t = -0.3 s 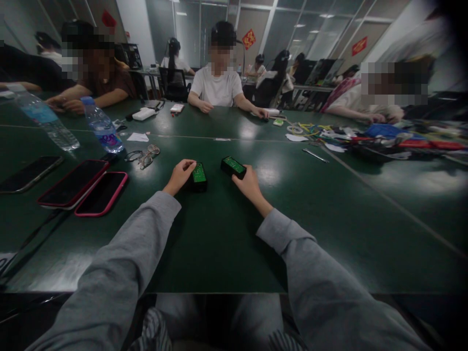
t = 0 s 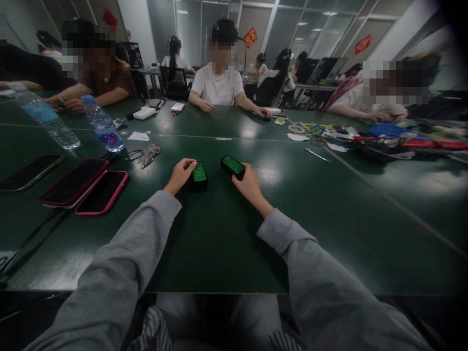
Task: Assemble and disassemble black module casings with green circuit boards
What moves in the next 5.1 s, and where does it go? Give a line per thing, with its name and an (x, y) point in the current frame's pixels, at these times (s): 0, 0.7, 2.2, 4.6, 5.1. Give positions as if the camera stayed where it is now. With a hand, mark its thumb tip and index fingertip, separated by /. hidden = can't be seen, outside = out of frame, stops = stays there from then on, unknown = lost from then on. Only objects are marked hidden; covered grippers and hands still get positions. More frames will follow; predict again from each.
black module casing: (233, 169) (236, 168) (241, 164) (252, 166) (252, 166)
right hand: (234, 176)/(240, 164) (236, 173)/(243, 164) (247, 174)/(248, 160) unknown

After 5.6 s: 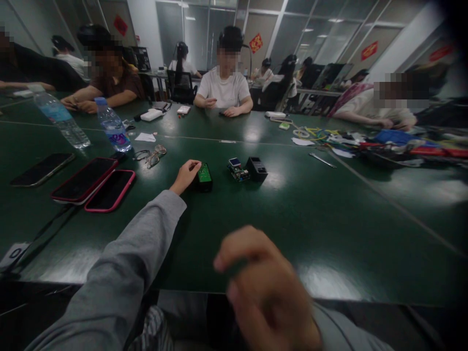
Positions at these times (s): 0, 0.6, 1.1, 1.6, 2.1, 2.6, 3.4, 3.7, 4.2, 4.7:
black module casing: (204, 179) (206, 177) (210, 176) (214, 173) (209, 170) (211, 173) (195, 167) (193, 171) stops
green circuit board with display: (204, 174) (206, 172) (210, 174) hidden hidden hidden (213, 173) stops
left hand: (200, 164)/(200, 164) (201, 165)/(201, 164) (202, 168)/(202, 163) (204, 171)/(205, 165) (201, 173)/(205, 168) (203, 167)/(206, 162) (194, 154)/(193, 154) (192, 160)/(191, 158) (199, 164)/(196, 156) (196, 163)/(194, 155)

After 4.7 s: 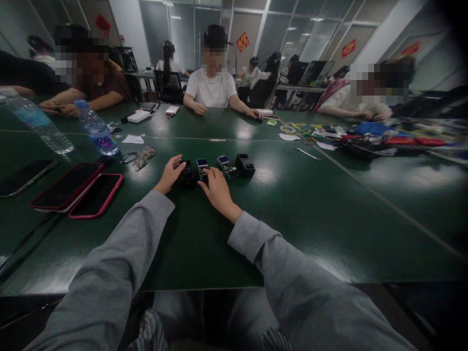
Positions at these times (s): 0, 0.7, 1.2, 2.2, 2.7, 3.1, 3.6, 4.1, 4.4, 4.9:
left hand: (185, 163)/(183, 155) (182, 162)/(183, 156) (182, 162)/(183, 157) (183, 164)/(182, 156) (179, 169)/(182, 154) (181, 169)/(182, 155) (184, 166)/(181, 155) (181, 163)/(182, 155) (177, 164)/(182, 157) (175, 164)/(181, 156)
right hand: (203, 180)/(204, 169) (226, 177)/(228, 167) (209, 190)/(204, 178) (223, 180)/(221, 172) stops

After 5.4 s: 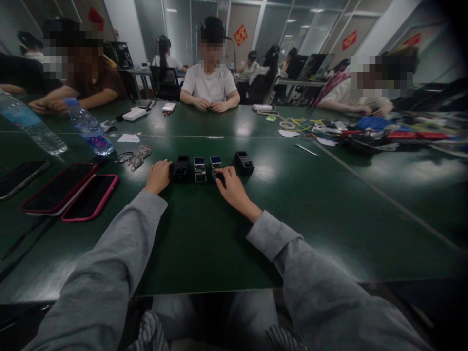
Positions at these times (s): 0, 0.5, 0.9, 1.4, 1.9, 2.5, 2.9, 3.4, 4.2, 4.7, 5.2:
black module casing: (244, 163) (244, 163) (244, 163) (244, 163) (242, 162) (238, 165) (235, 166) stops
right hand: (218, 180)/(216, 171) (218, 180)/(216, 170) (218, 180)/(216, 171) (217, 180)/(216, 170) (242, 166)/(244, 153) (239, 172)/(242, 161) (236, 175)/(242, 161) (235, 175)/(240, 162) stops

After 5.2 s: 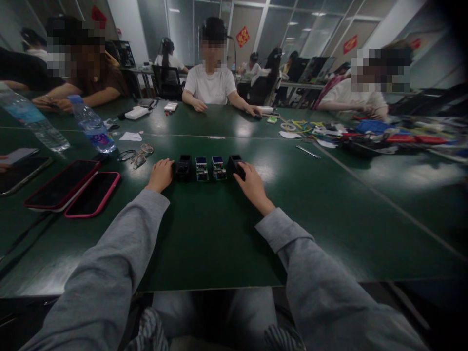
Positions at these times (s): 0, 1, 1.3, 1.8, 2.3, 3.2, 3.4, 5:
black module casing: (235, 166) (235, 166) (235, 166) (234, 166) (234, 166) (240, 165) (241, 166) (386, 213)
right hand: (236, 174)/(239, 163) (236, 175)/(238, 163) (236, 175)/(238, 163) (235, 175)/(238, 164) (236, 175)/(239, 164) (244, 166)/(251, 162) (240, 169)/(248, 162) (376, 207)/(396, 185)

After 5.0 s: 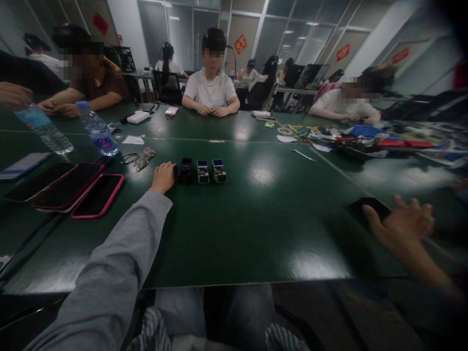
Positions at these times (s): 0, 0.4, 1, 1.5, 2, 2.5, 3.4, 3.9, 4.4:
black module casing: (374, 212) (372, 213) (372, 213) (372, 213) (372, 213) (372, 213) (372, 213) (372, 213) (358, 209)
green circuit board with display: (219, 171) (219, 171) (224, 169) (227, 167) (227, 167) (231, 168) hidden hidden (374, 201)
right hand: (366, 207)/(383, 186) (217, 187)/(220, 168) (228, 176)/(226, 166) (235, 171)/(233, 169) (234, 168)/(235, 166) (229, 169)/(237, 163) unknown

